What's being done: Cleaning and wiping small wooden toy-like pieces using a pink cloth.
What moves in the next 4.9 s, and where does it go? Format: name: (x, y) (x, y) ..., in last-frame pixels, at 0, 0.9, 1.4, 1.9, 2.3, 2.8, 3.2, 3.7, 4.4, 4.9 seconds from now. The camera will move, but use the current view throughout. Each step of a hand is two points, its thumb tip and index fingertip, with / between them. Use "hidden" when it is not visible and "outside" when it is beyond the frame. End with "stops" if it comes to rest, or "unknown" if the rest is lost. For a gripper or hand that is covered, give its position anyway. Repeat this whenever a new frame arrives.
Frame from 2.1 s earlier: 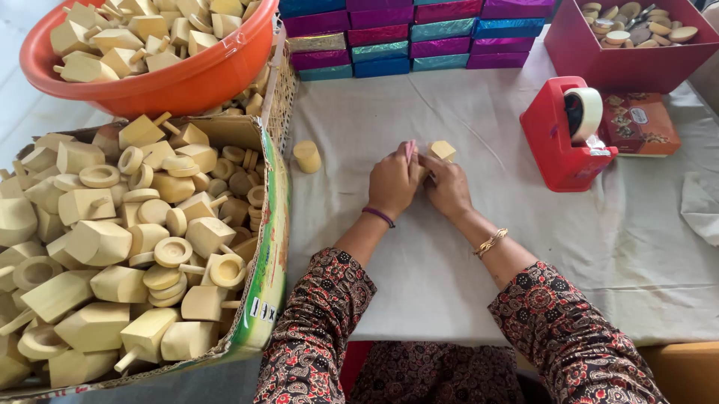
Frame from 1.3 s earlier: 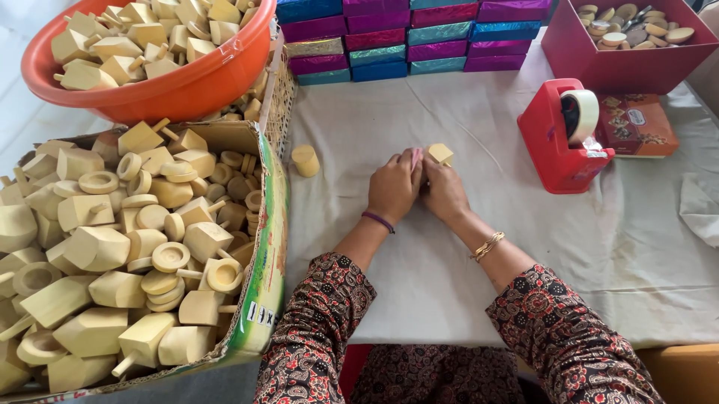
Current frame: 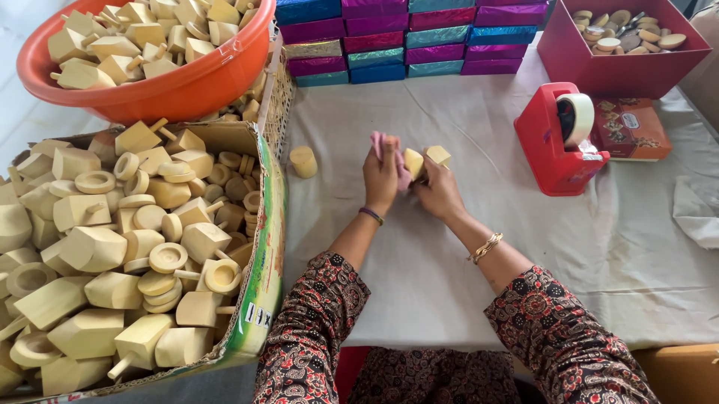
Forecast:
wooden spinning top with stem: (412, 163) (405, 174) (401, 180) (401, 182) (401, 183) (411, 171) (409, 179) (402, 172) (412, 170) (384, 180)
pink cloth: (390, 157) (397, 152) (389, 179) (393, 170) (396, 161) (402, 146) (396, 154) (391, 162) (406, 151) (376, 151)
left hand: (391, 139)/(399, 147) (417, 160)/(414, 152) (391, 149)/(393, 170) (416, 161)/(407, 166) (392, 147)/(389, 167) (400, 155)/(407, 150) (401, 155)/(398, 164) (382, 144)/(400, 164) (403, 158)/(406, 144) (361, 135)/(380, 141)
right hand: (414, 184)/(416, 167) (413, 183)/(413, 163) (407, 191)/(401, 168) (406, 194)/(404, 190) (404, 198)/(400, 177) (408, 186)/(402, 178) (411, 190)/(405, 169) (414, 181)/(406, 158) (407, 191)/(400, 161) (391, 194)/(384, 170)

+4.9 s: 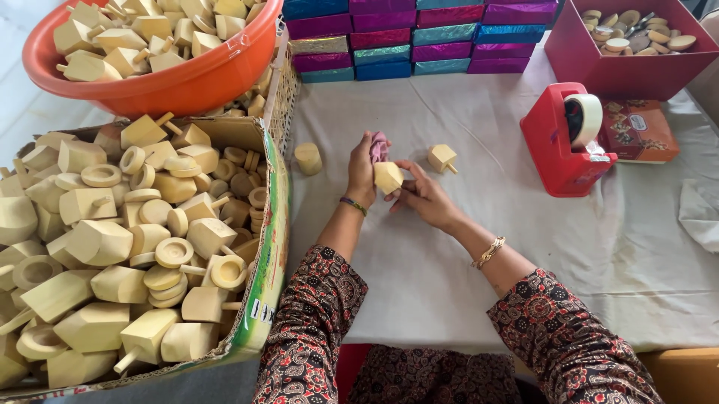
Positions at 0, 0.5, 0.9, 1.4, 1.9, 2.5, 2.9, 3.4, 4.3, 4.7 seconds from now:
wooden spinning top with stem: (388, 177) (404, 158) (406, 165) (397, 169) (408, 170) (394, 172) (400, 167) (406, 162) (415, 155) (396, 166)
pink cloth: (380, 148) (392, 152) (389, 153) hidden hidden (387, 151) (389, 155) (392, 159) (406, 156) (389, 168)
left hand: (365, 132)/(384, 138) (411, 147)/(413, 149) (400, 146)/(400, 141) (391, 138)/(396, 160) (412, 152)/(400, 163) (379, 139)/(389, 149) (405, 155)/(407, 155) (396, 142)/(402, 150) (426, 155)/(413, 139) (378, 138)/(392, 157)
right hand: (394, 191)/(388, 167) (407, 178)/(404, 194) (409, 179)/(407, 185) (403, 181)/(406, 193) (408, 181)/(407, 182) (402, 183)/(403, 190) (406, 183)/(402, 185) (414, 174)/(415, 177) (422, 178)/(414, 177) (401, 184)/(406, 188)

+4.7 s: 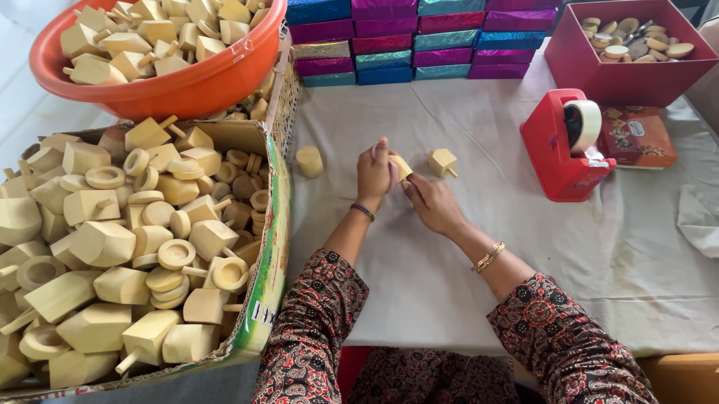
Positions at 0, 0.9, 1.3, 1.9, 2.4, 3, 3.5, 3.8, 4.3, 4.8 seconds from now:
wooden spinning top with stem: (400, 167) (400, 171) (403, 166) (405, 164) (408, 162) (400, 165) (420, 157) (404, 164) (413, 160) (417, 164)
pink cloth: (392, 169) (388, 172) (391, 167) (412, 155) (388, 154) (385, 161) (409, 151) (392, 158) (393, 150) (390, 149)
left hand: (382, 139)/(396, 159) (378, 138)/(393, 160) (384, 138)/(390, 156) (417, 154)/(414, 148) (392, 143)/(401, 144) (371, 138)/(392, 148) (415, 152)/(415, 139) (382, 139)/(408, 149) (405, 142)/(407, 143) (412, 150)/(401, 132)
right hand: (405, 186)/(410, 189) (408, 184)/(410, 194) (408, 180)/(409, 195) (413, 180)/(410, 191) (413, 175)/(411, 189) (408, 180)/(408, 193) (419, 177)/(419, 182) (409, 179)/(407, 193) (410, 177)/(411, 184) (423, 168)/(416, 181)

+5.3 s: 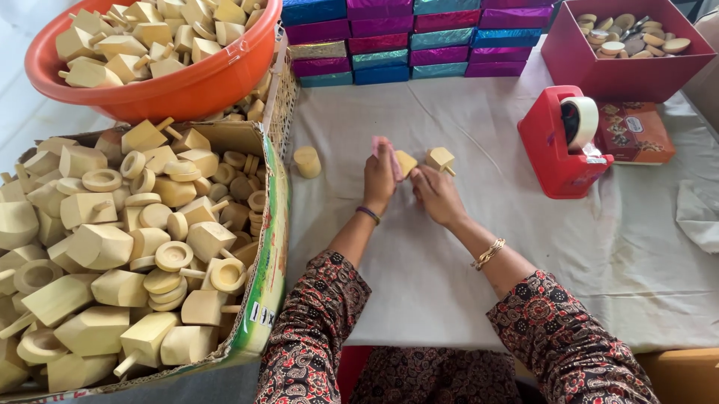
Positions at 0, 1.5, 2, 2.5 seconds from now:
wooden spinning top with stem: (404, 164) (437, 175) (416, 164) (435, 162)
pink cloth: (388, 156) (414, 158) (387, 150) (421, 158)
left hand: (383, 142)/(396, 169) (438, 159)/(445, 157) (400, 144)/(405, 160) (421, 157)/(423, 132)
right hand: (414, 171)/(415, 186) (446, 150)/(431, 155) (407, 181)/(419, 151) (433, 160)/(423, 150)

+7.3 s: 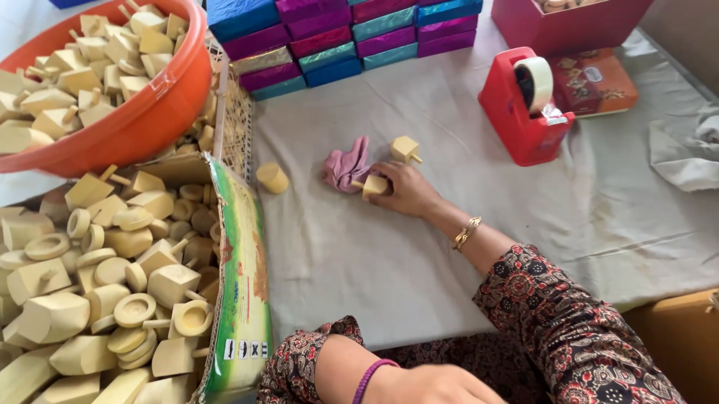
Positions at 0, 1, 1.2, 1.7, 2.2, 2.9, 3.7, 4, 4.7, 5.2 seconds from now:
wooden spinning top with stem: (375, 186) (382, 164) (376, 164) (367, 167) (383, 145) (371, 165) (371, 162) (384, 147) (396, 148) (389, 147)
pink cloth: (346, 166) (370, 148) (366, 157) (359, 155) (369, 157) (362, 177) (364, 176) (370, 171) (386, 155) hidden
left hand: outside (379, 154)/(376, 140) (359, 148)/(364, 154) (347, 138)/(359, 144) (356, 138)/(373, 140) (352, 143)/(365, 172) (351, 141)/(372, 149) (356, 139)/(377, 142) (390, 149)/(379, 132) (369, 143)/(381, 156)
right hand: (368, 199)/(372, 170) (383, 153)/(377, 167) (372, 158)/(371, 172) (367, 183)/(368, 150) (377, 155)/(379, 144) (371, 179)/(374, 156) (372, 175)/(372, 144) (390, 144)/(384, 140) (401, 134)/(390, 150) (391, 143)/(386, 140)

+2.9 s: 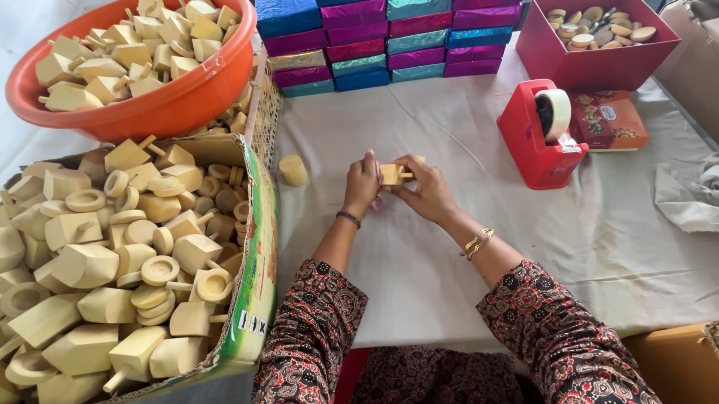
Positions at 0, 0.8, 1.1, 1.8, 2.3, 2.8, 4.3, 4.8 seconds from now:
wooden spinning top with stem: (390, 174) (391, 170) (405, 159) (416, 161) (408, 159) (405, 163) (414, 155) (419, 153)
pink cloth: (377, 185) (381, 184) (388, 179) (409, 165) hidden hidden (404, 155) (411, 170)
left hand: (371, 152)/(380, 181) (371, 149)/(390, 159) (378, 147)/(397, 153) (412, 160)/(403, 143) (389, 153)/(398, 167) (391, 151)/(396, 158) (406, 160)/(400, 138) (400, 157)/(410, 147)
right hand: (387, 188)/(394, 165) (390, 184)/(395, 154) (411, 156)/(405, 152) (422, 148)/(409, 162) (412, 155)/(406, 152) (408, 162)/(402, 169) (417, 154)/(411, 149) (416, 152)/(420, 144)

